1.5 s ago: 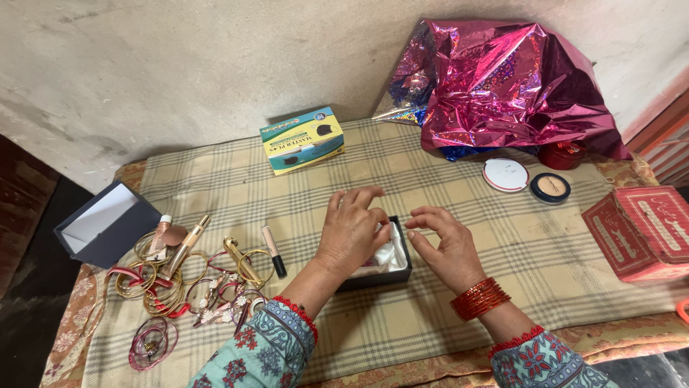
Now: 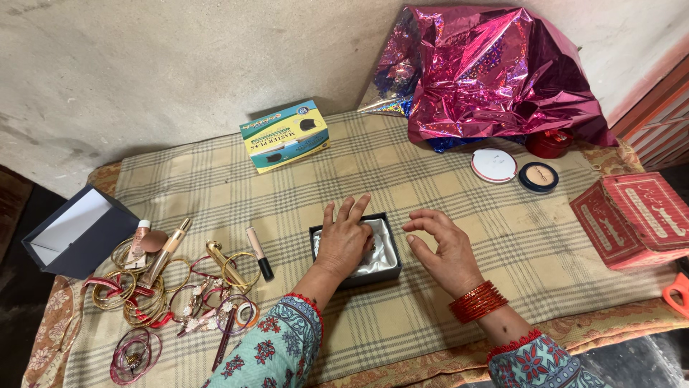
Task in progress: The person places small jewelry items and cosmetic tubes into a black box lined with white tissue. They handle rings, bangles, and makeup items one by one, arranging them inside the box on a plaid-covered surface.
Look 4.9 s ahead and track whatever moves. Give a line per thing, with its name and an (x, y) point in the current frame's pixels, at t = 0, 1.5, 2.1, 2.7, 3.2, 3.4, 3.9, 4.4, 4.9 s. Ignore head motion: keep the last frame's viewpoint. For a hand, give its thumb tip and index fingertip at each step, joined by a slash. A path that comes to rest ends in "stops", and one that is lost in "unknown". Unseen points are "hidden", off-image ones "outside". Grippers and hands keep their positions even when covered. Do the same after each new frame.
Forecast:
left hand: (372, 241)/(363, 242) (359, 238)/(355, 231) (264, 273)/(257, 252) (187, 302)/(182, 273) (131, 319)/(125, 293) (114, 326)/(107, 298) (67, 346)/(60, 316) (106, 358)/(111, 338) (139, 365)/(148, 346)
right hand: (410, 240)/(407, 230) (411, 239)/(406, 222) (389, 241)/(384, 213) (331, 260)/(325, 232) (286, 275)/(279, 248) (271, 280)/(264, 248) (239, 291)/(231, 256) (206, 323)/(194, 292) (197, 339)/(186, 310)

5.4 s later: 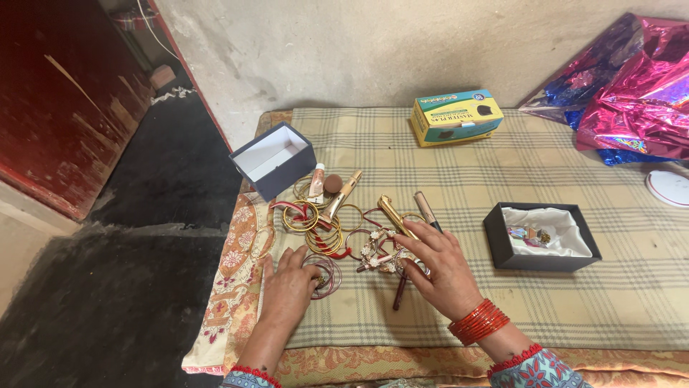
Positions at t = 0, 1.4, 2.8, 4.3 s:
small gold dome earring: (319, 280) (339, 218) (427, 223) (431, 228)
left hand: (315, 285)/(317, 276) (352, 219)/(346, 216) (420, 222)/(414, 216) (415, 222)/(410, 219)
right hand: (404, 265)/(397, 236) (415, 247)/(411, 219) (426, 235)/(428, 214) (439, 226)/(422, 212)

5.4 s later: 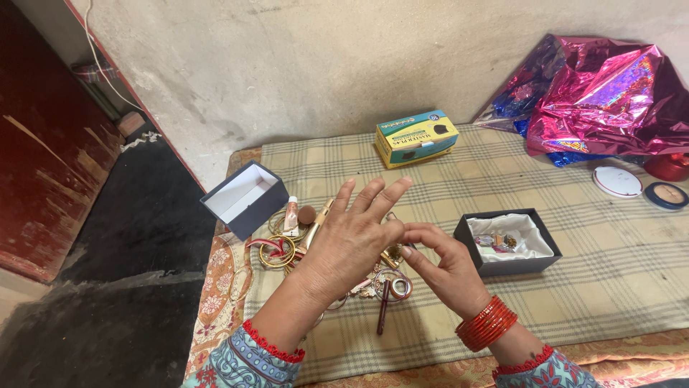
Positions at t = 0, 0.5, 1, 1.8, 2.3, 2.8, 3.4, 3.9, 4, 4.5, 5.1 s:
small gold dome earring: (396, 252) (400, 256) (413, 247) (450, 243) (491, 235) (518, 233) (547, 235) hidden hidden hidden hidden
left hand: (382, 236)/(390, 230) (404, 235)/(395, 232) (419, 261)/(401, 243) (456, 253)/(443, 239) (503, 245)/(486, 235) (529, 232)/(520, 225) (565, 229)/(554, 221) (568, 230)/(559, 221) (567, 230)/(558, 222) (570, 227)/(561, 220) (575, 223)/(563, 218)
right hand: (403, 253)/(398, 239) (408, 251)/(404, 248) (421, 241)/(414, 245) (461, 238)/(455, 237) (501, 233)/(495, 231) (530, 230)/(523, 229) (554, 236)/(550, 230) (557, 234)/(557, 226) (557, 234)/(557, 226) (559, 233)/(559, 223) (563, 229)/(563, 221)

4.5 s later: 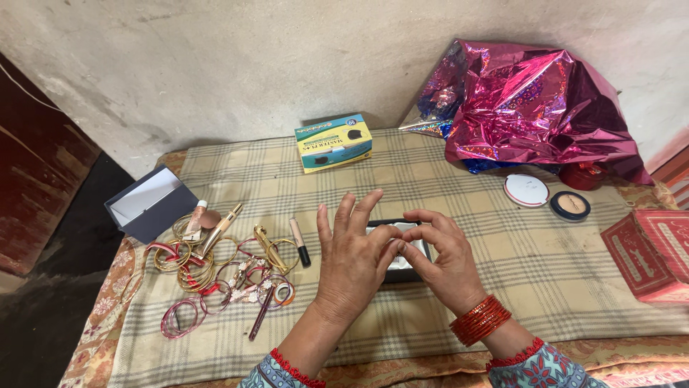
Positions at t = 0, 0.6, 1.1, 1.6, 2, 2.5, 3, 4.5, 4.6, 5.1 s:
left hand: (401, 245)/(397, 237) (406, 241)/(400, 235) (404, 235)/(397, 231) (400, 238)/(395, 235) (401, 243)/(397, 238) (406, 250)/(404, 248) (403, 249)/(400, 251) (377, 290)/(334, 242) (374, 284)/(337, 242) (371, 275)/(344, 238)
right hand: (401, 249)/(404, 239) (406, 245)/(408, 237) (421, 242)/(419, 233) (438, 242)/(434, 234) (443, 243)/(440, 237) (447, 245)/(443, 239) (445, 244)/(442, 239) (417, 278)/(434, 237) (416, 277)/(430, 237) (418, 272)/(428, 235)

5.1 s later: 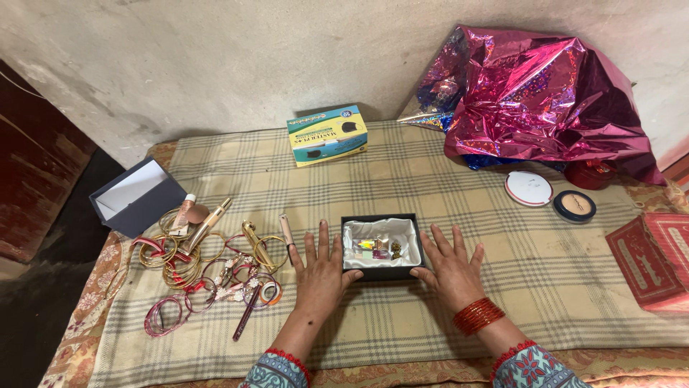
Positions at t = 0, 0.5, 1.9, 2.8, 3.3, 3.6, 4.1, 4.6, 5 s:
left hand: (362, 275)/(336, 236) (352, 270)/(325, 234) (178, 278)/(158, 244) (205, 319)/(218, 299) (211, 325)/(218, 320) (201, 314)/(209, 297) (250, 336)/(237, 315) (254, 336)/(240, 325) (233, 325)/(223, 324)
right hand: (412, 273)/(424, 234) (405, 270)/(423, 226) (301, 282)/(318, 238) (263, 322)/(264, 290) (252, 340)/(260, 315) (266, 332)/(274, 308) (274, 330)/(280, 300) (280, 331)/(282, 300) (275, 329)/(281, 300)

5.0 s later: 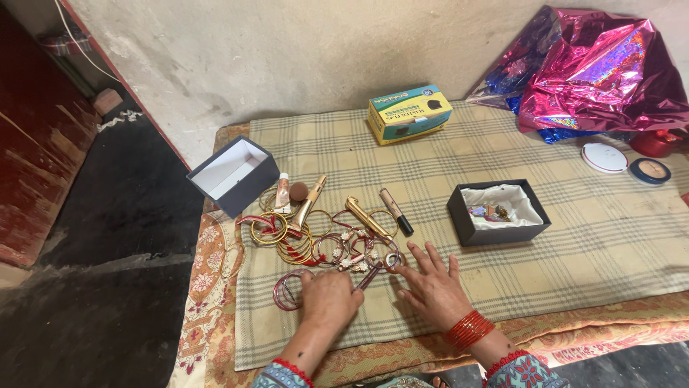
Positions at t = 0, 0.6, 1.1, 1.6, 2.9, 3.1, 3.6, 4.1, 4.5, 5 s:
maroon cosmetic pencil: (366, 280) (347, 266) (363, 252) (382, 249) (407, 258) (410, 262) (395, 260) (398, 263) (413, 260) (451, 242)
left hand: (359, 293)/(344, 294) (332, 280)/(324, 281) (343, 269)/(335, 273) (356, 267)/(349, 269) (379, 268)/(377, 265) (376, 260)/(373, 252) (392, 268)/(389, 252) (390, 271)/(388, 256) (401, 266)/(397, 253) (427, 248)/(425, 237)
right hand: (400, 293)/(396, 266) (401, 290)/(396, 266) (401, 268)/(398, 248) (409, 253)/(401, 242) (415, 254)/(410, 243) (408, 261)/(405, 245) (400, 271)/(395, 253) (401, 273)/(398, 257) (415, 269)/(414, 252) (468, 252)/(470, 236)

